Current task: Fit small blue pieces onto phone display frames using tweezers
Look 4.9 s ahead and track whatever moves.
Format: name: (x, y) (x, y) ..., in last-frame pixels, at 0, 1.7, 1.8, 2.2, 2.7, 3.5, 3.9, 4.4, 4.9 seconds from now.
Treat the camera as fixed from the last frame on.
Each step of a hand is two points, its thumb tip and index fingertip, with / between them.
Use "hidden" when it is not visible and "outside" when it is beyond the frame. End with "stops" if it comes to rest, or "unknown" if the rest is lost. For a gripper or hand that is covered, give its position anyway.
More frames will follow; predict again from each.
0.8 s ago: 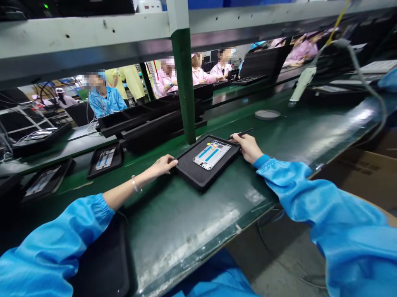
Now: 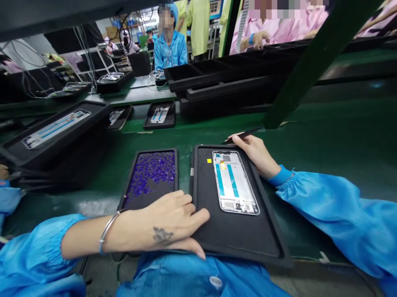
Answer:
black tweezers: (239, 136) (261, 135) (262, 128) (290, 123) (255, 127) (242, 130) (240, 131) stops
left hand: (205, 262)/(194, 220) (155, 188)/(161, 187) unknown
right hand: (230, 136)/(228, 138) (247, 135)/(241, 136) (244, 133)/(239, 133) (254, 130)/(248, 126) (236, 133)/(232, 134) (230, 133)/(226, 136) (228, 133)/(224, 137) (229, 134)/(225, 138) (229, 137)/(227, 142)

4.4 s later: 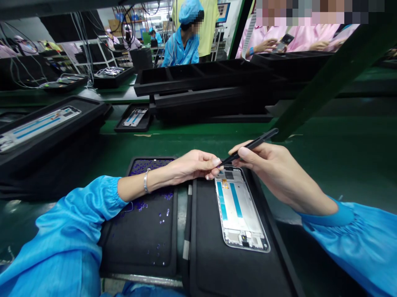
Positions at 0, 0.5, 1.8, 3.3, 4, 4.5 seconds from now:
black tweezers: (248, 148) (248, 150) (260, 146) (247, 164) (246, 160) (247, 164)
small blue piece: (218, 166) (219, 170) (225, 161) (220, 174) stops
left hand: (225, 161)/(217, 170) (229, 164)/(219, 172) (230, 162)/(226, 171) (236, 256)/(223, 248) (238, 254)/(224, 248) (235, 247)/(223, 247)
right hand: (236, 149)/(230, 152) (236, 153)/(231, 157) (249, 144)/(241, 148) (233, 168)/(229, 169) (232, 164)/(229, 166) (232, 167)/(228, 168)

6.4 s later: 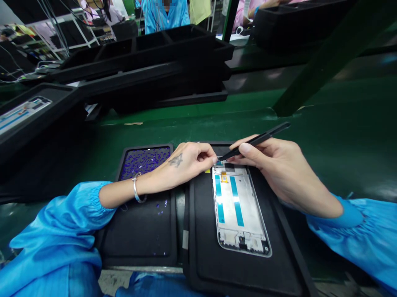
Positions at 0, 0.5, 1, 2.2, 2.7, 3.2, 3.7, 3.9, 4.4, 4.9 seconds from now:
black tweezers: (254, 142) (254, 143) (261, 140) (255, 145) (255, 146) (253, 142) (250, 138) (249, 141) (252, 142) (285, 147)
small blue piece: (217, 161) (218, 162) (226, 159) (222, 158) (222, 159) (222, 157) (223, 157) (220, 157) (221, 157) hidden
left hand: (216, 159)/(215, 164) (216, 159)/(216, 164) (221, 158)/(218, 164) (239, 246)/(228, 241) (239, 247)/(226, 241) (237, 239)/(228, 240) (238, 238)/(229, 240) (236, 237)/(229, 242) (236, 236)/(226, 242) (214, 202)/(204, 194)
right hand: (238, 144)/(231, 147) (238, 147)/(232, 148) (245, 142)/(238, 147) (237, 151)/(234, 153) (237, 152)/(232, 151) (236, 148)/(233, 150) (233, 144)/(232, 146) (233, 147)/(231, 148) (234, 148)/(232, 149) (262, 147)/(254, 144)

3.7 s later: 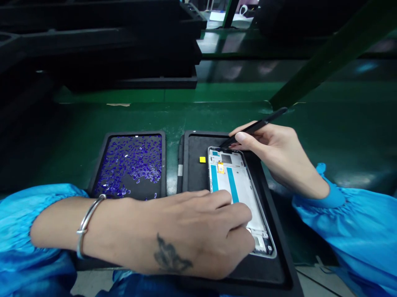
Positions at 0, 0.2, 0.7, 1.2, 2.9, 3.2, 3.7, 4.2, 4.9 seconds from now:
black tweezers: (253, 129) (252, 132) (254, 133) (291, 141) hidden hidden hidden (288, 138) (310, 147)
small blue piece: hidden hidden hidden hidden hidden hidden hidden (180, 169) (239, 154)
left hand: (233, 237)/(221, 237) (232, 237)/(222, 239) (231, 236)/(218, 239) (208, 197)/(197, 188) (151, 81)/(173, 105) (121, 166)/(127, 165) (135, 177)/(136, 173) (178, 169)/(173, 172) (244, 152)/(234, 162)
right hand: (234, 134)/(231, 136) (233, 138)/(230, 139) (234, 139)/(231, 139) (267, 140)/(256, 136) unknown

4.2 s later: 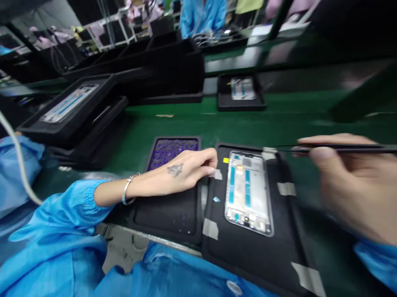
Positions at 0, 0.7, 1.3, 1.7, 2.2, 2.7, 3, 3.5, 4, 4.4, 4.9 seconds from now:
black tweezers: (338, 149) (366, 159) (344, 155) (344, 155) (333, 150) (327, 151) (350, 147) (282, 142) (278, 148) stops
small blue piece: (215, 169) (277, 162) (272, 162) (276, 166) (277, 164) (272, 166) (282, 161) (248, 155) (241, 161) stops
left hand: (214, 169)/(209, 171) (283, 160)/(272, 171) (278, 158)/(269, 169) (285, 165)/(272, 173) (281, 163)/(274, 173) (281, 164)/(273, 173) (283, 164)/(276, 173) (244, 224)/(236, 225) (256, 236)/(245, 233) (258, 238)/(247, 235) (257, 238)/(247, 237)
right hand: (315, 144)/(303, 140) (324, 157)/(310, 155) (312, 154)/(297, 154) (312, 155)/(299, 154) (316, 147)/(297, 151) (308, 152)/(292, 153) (324, 147)/(308, 150) (261, 145)/(258, 149) (259, 154)/(256, 155) (258, 155)/(255, 156) (259, 153)/(255, 152)

